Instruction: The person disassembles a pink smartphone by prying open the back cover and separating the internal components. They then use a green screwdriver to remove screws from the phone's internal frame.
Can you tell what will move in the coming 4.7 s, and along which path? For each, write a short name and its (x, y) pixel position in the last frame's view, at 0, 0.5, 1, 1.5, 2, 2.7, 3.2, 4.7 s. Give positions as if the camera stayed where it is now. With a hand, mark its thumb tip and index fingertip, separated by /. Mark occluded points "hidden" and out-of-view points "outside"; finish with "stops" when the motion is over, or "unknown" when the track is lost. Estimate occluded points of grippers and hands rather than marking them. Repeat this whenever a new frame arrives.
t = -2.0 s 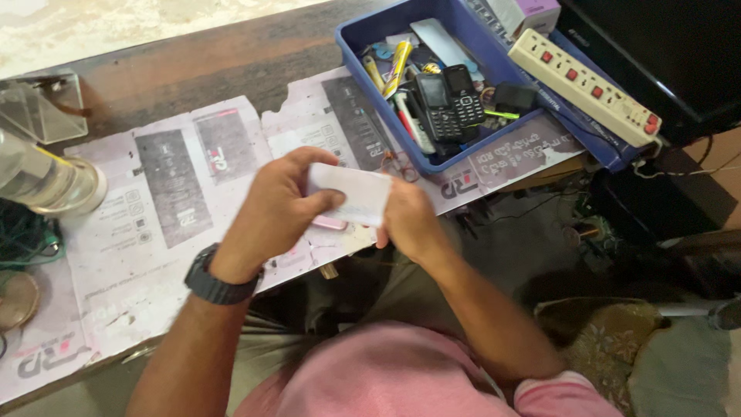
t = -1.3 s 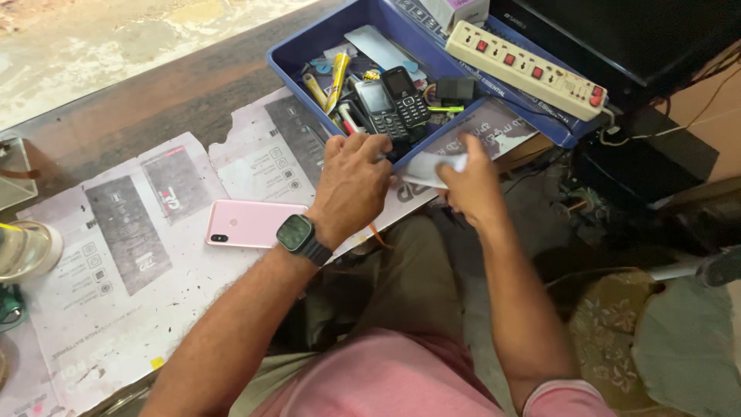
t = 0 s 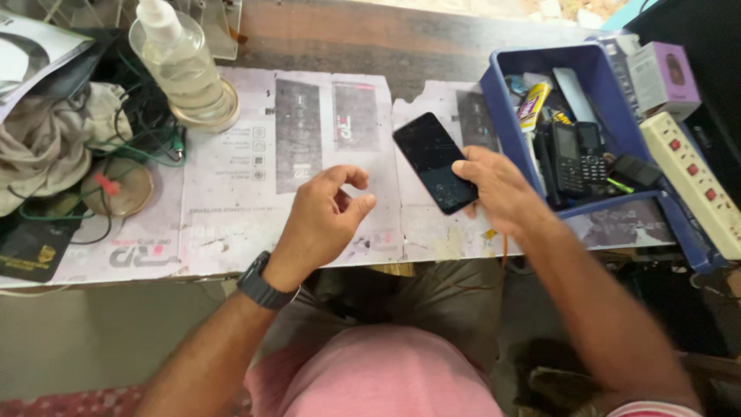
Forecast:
pink smartphone: (437, 162) (407, 167) (387, 160) (382, 163) (399, 162) (429, 172) (426, 172) (402, 167)
left hand: (373, 199)/(365, 180) (386, 137)/(390, 158) (356, 112)/(408, 122) (352, 116)/(406, 127) (387, 138)/(396, 105) (384, 134)/(404, 125) (389, 131)/(406, 116) (375, 127)/(372, 134)
right hand: (454, 165)/(446, 171) (423, 202)/(408, 188) (363, 230)/(378, 184) (380, 222)/(390, 188) (405, 213)/(416, 183) (448, 175)/(418, 177) (445, 174)/(424, 177) (325, 265)/(331, 257)

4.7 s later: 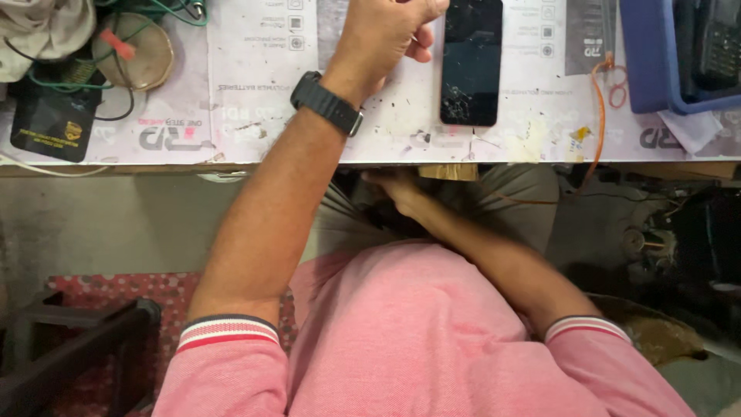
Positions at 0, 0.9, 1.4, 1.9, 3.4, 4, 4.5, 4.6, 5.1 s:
SIM ejector pin on orange string: hidden hidden hidden hidden (545, 150) (530, 116) (519, 114) (518, 109) (539, 94)
left hand: outside/(438, 7) outside/(437, 1) (257, 207)/(236, 195) (338, 183)/(344, 182) (424, 235)/(420, 206) (536, 132)/(539, 122) (519, 105)/(510, 115) (525, 94)/(510, 108) (539, 91)/(525, 107)
right hand: (361, 178)/(366, 170) (414, 180)/(425, 169) (394, 219)/(392, 212) (390, 210)/(386, 204) (565, 156)/(543, 134) (511, 132)/(503, 126) (514, 121)/(508, 85) (519, 114)/(510, 87) (518, 121)/(566, 81)

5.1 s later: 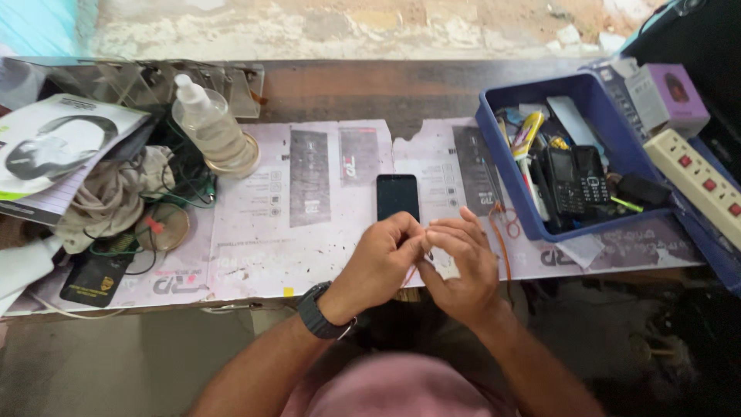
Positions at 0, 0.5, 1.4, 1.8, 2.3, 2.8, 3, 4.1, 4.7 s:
pink smartphone: (398, 208) (398, 208) (404, 207) (390, 186) (396, 196) stops
SIM ejector pin on orange string: (425, 240) (432, 234) (417, 223) (430, 188) (413, 159) (406, 152) (405, 151) (394, 149) (393, 150)
left hand: (427, 237)/(421, 249) (425, 227)/(420, 238) (407, 207)/(399, 209) (384, 184)/(406, 160) (413, 199)/(397, 147) (418, 192)/(388, 144) stops
right hand: (418, 259)/(431, 233) (437, 246)/(430, 240) (432, 232)/(419, 227) (445, 183)/(439, 177) (423, 163)/(430, 154) (419, 160)/(427, 152) (418, 159)/(426, 151) (405, 156)/(409, 150) (404, 156)/(407, 152)

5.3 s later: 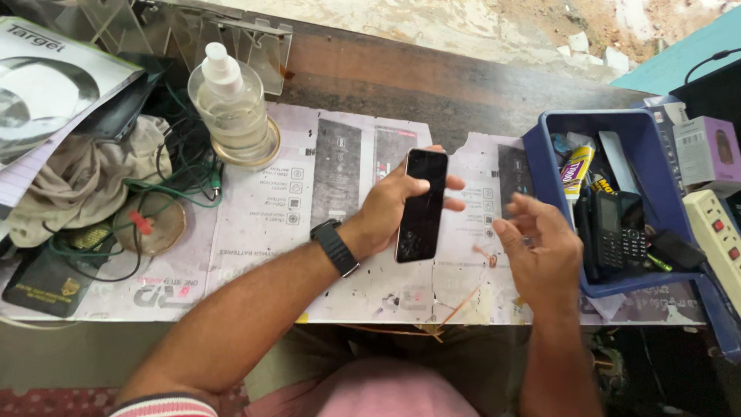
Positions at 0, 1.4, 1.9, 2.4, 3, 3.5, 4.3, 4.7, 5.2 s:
pink smartphone: (421, 206) (443, 204) (444, 202) (445, 203) (451, 195) (432, 206) (438, 218) stops
small SIM card tray: hidden (414, 161) (415, 161) (416, 162) (383, 190) hidden hidden hidden hidden
left hand: (422, 184)/(443, 151) (406, 149)/(410, 162) (411, 156)/(410, 169) (413, 155)/(412, 167) (369, 181)/(363, 195) (343, 200)/(325, 180) (416, 194)/(404, 168) (418, 205)/(405, 180) (426, 207)/(413, 179)
right hand: (495, 224)/(511, 196) (449, 210)/(443, 193) (451, 207)/(444, 192) (453, 209)/(449, 194) (458, 202)/(453, 184) (451, 201)/(427, 195) (447, 238)/(414, 187) (447, 244)/(415, 194) (451, 235)/(418, 188)

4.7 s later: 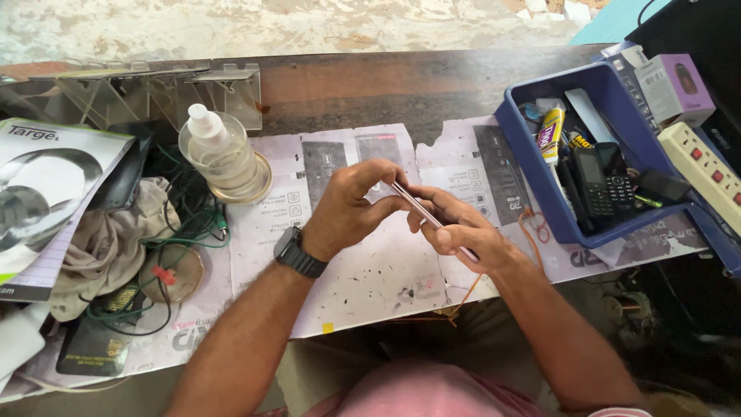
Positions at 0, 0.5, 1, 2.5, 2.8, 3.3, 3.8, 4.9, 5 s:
left hand: (410, 203)/(392, 183) (419, 203)/(399, 180) (423, 203)/(402, 177) (419, 204)/(410, 179) (423, 205)/(411, 182) (425, 207)/(413, 185) (422, 215)/(403, 177) (420, 199)/(409, 173) (420, 199)/(411, 175)
right hand: (445, 236)/(407, 191) (449, 225)/(408, 185) (442, 227)/(409, 181) (434, 216)/(405, 181) (438, 202)/(404, 184) (436, 200)/(404, 185) (452, 228)/(401, 192) (437, 242)/(417, 174) (438, 241)/(416, 176)

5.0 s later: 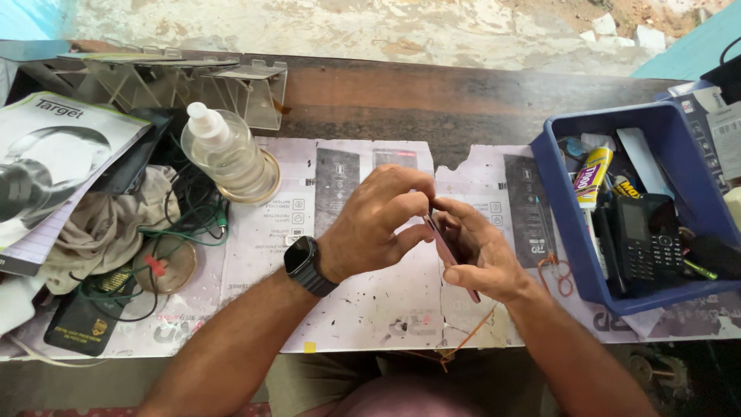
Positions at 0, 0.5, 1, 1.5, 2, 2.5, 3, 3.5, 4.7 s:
pink smartphone: (452, 251) (450, 254) (445, 255) (445, 256) (441, 250) (438, 247) (439, 252) (441, 250) (424, 224)
left hand: (433, 232)/(424, 208) (439, 245)/(426, 212) (437, 248)/(409, 220) (438, 247)/(408, 218) (431, 244)/(420, 209) (446, 258)/(441, 237) (447, 269)/(437, 245) (456, 279)/(447, 260) (458, 268)/(455, 268)
right hand: (449, 276)/(436, 202) (451, 275)/(422, 210) (448, 273)/(415, 217) (447, 269)/(414, 215) (451, 243)/(415, 211) (440, 228)/(423, 199) (441, 228)/(421, 210) (435, 223)/(416, 203) (434, 224)/(410, 198)

